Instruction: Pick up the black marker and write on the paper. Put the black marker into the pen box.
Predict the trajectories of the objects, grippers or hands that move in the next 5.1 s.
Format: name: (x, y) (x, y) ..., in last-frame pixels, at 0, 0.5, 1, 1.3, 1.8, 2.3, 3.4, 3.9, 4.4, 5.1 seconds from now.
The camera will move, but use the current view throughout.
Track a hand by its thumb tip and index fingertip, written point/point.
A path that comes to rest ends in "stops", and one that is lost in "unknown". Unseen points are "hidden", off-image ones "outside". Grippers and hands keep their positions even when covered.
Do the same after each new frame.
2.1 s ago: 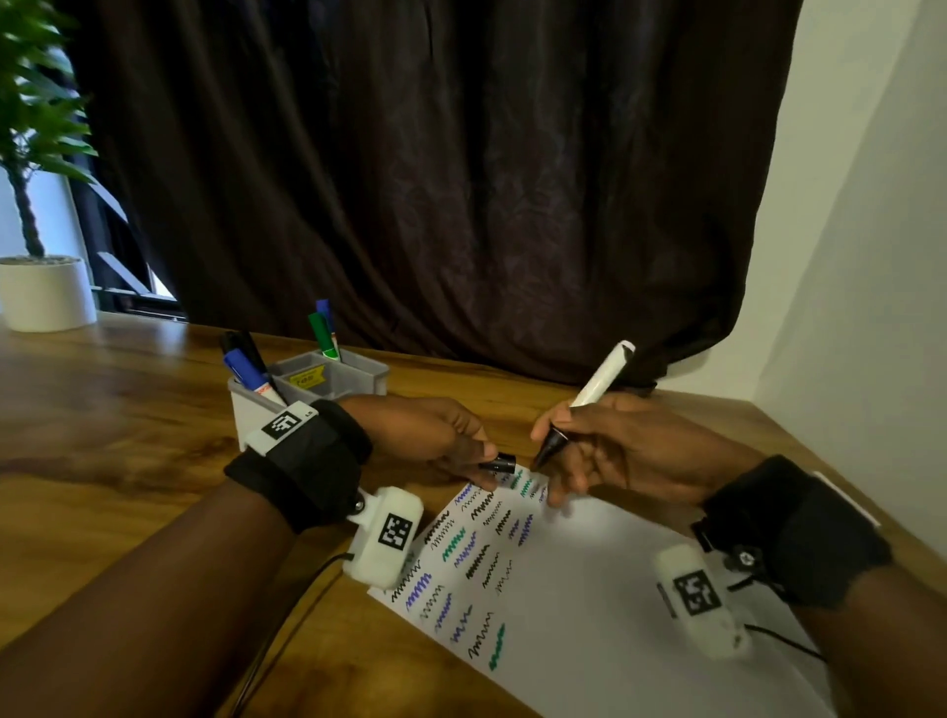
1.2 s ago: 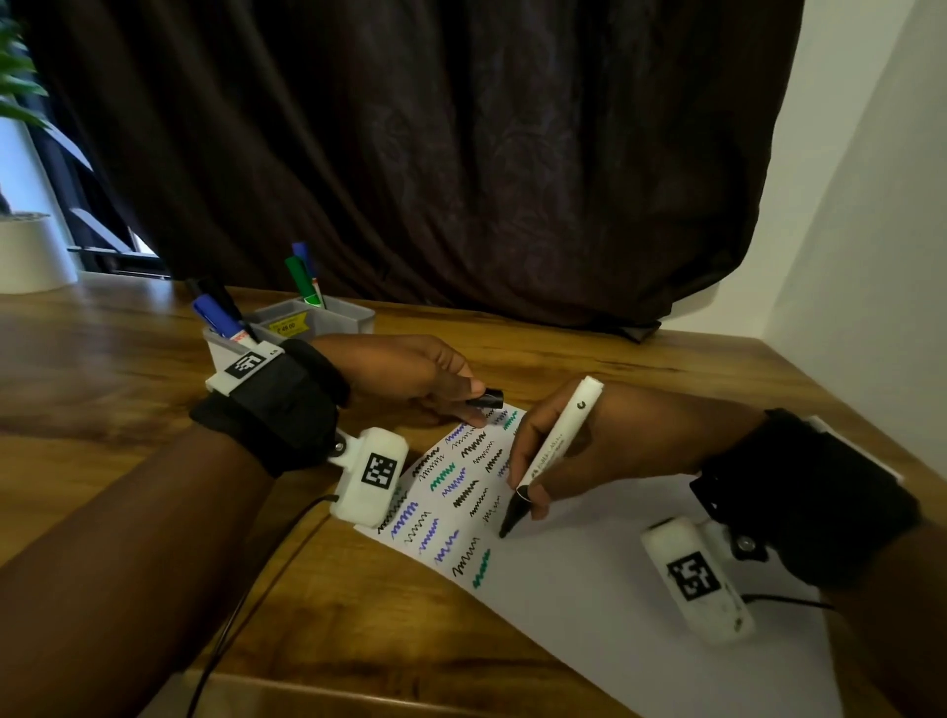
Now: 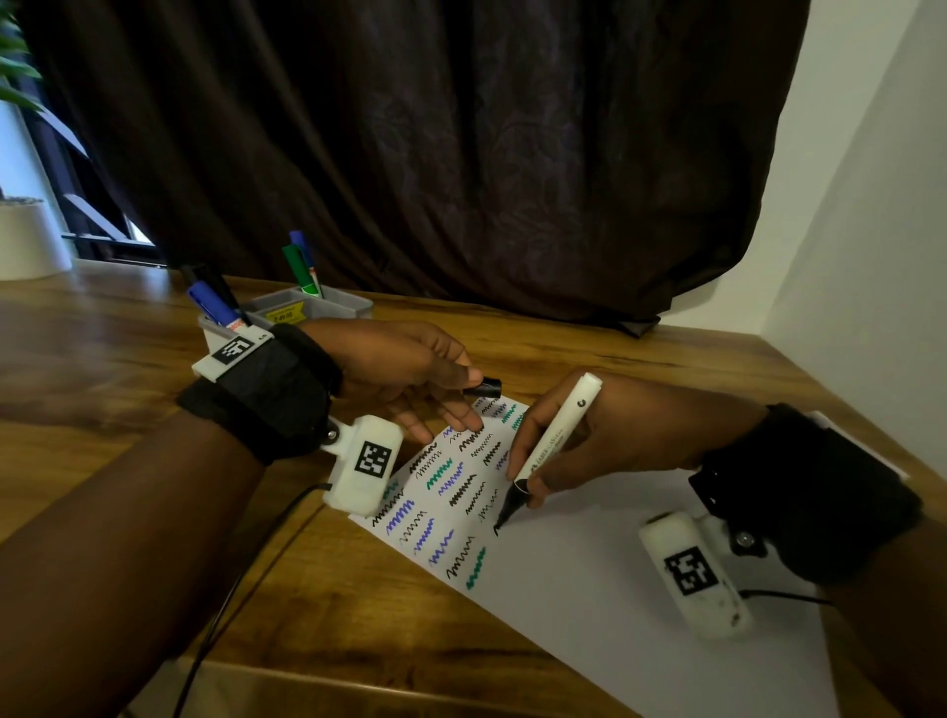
black marker with white barrel: (552, 441) (553, 433) (558, 427) (562, 423) (605, 324) (592, 329) (564, 345) (488, 304) (318, 250) (335, 291)
black marker cap: (482, 388) (482, 386) (480, 385) (479, 385) (488, 342) (500, 341) (510, 335) (436, 281) (285, 209) (326, 272)
left hand: (477, 381)/(473, 398) (475, 380)/(473, 397) (474, 376)/(468, 393) (474, 377)/(472, 392) (481, 337)/(481, 350) (490, 339)/(495, 342) (487, 328)/(504, 331) (416, 268)/(427, 278) (274, 180)/(265, 198) (326, 259)/(326, 259)
right hand: (532, 479)/(511, 467) (533, 471)/(514, 462) (535, 465)/(520, 455) (542, 461)/(527, 454) (575, 332)/(559, 324) (562, 331)/(558, 333) (558, 328)/(583, 378) (548, 382)/(536, 395) (559, 426)/(524, 401) (539, 421)/(525, 404)

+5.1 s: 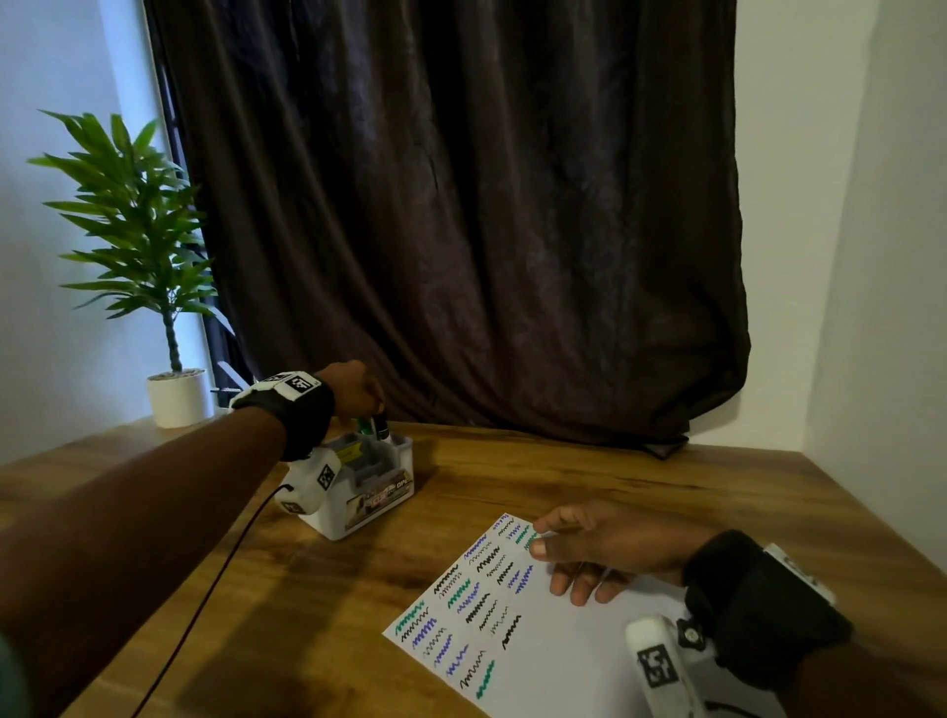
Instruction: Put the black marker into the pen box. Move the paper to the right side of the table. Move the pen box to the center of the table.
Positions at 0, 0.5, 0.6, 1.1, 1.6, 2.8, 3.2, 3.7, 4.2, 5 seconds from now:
black marker with white barrel: (383, 434) (369, 439) (366, 441) (345, 449) (345, 449) (345, 449) (345, 449) (345, 442) (345, 435) (446, 549)
white paper with scribbles: (577, 648) (577, 648) (577, 648) (626, 650) (743, 665) (913, 668) (907, 664) (932, 650) stops
gray pen box with markers: (355, 484) (355, 484) (355, 484) (355, 484) (355, 484) (355, 484) (355, 484) (355, 484) (352, 482) (408, 592)
left hand: (378, 410)/(379, 408) (401, 424)/(406, 411) (410, 451)/(418, 437) (490, 680)/(502, 588) outside/(591, 660) outside/(593, 667) outside/(592, 674) (351, 632)/(367, 605) (307, 508)/(299, 471) (308, 583)/(328, 577)
right hand: (528, 544)/(530, 528) (539, 546)/(536, 534) (548, 522)/(545, 511) outside/(687, 706) outside outside outside (487, 547)/(491, 537) (388, 435)/(387, 455) (466, 559)/(469, 572)

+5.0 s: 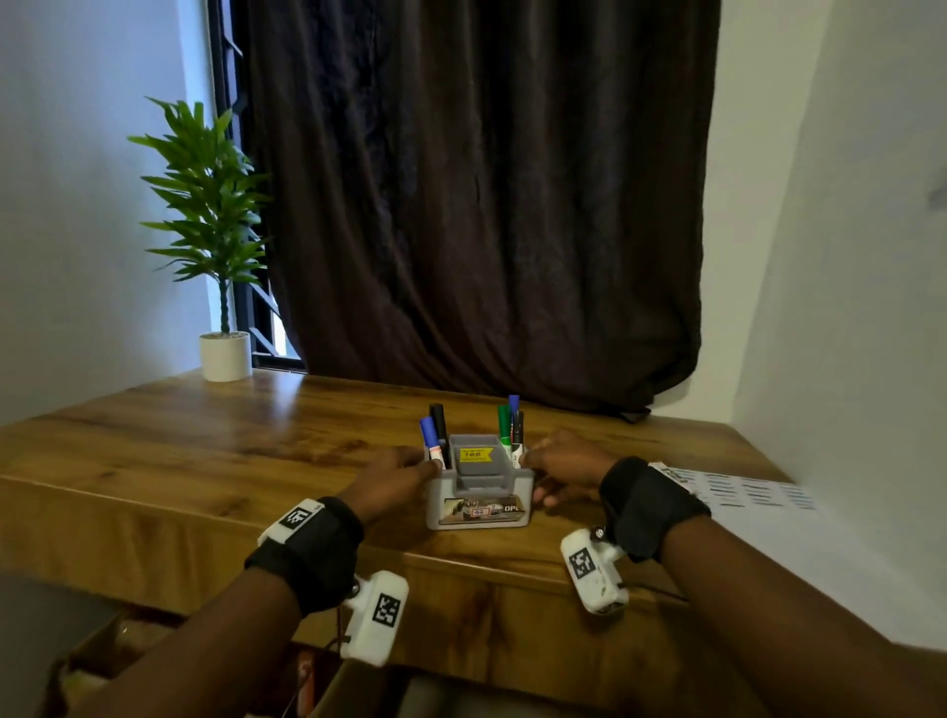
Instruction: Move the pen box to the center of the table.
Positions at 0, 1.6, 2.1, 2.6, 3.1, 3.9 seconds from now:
black marker with white barrel: (519, 449) (490, 357) (487, 380) stops
gray pen box with markers: (479, 486) (466, 368) (464, 387) stops
left hand: (435, 465)/(443, 465) (444, 368)/(441, 364) unknown
right hand: (524, 461)/(522, 472) (500, 381)/(492, 374) (494, 385)/(495, 399) (521, 377)/(519, 382) (761, 501)/(767, 501) (742, 509)/(753, 495)

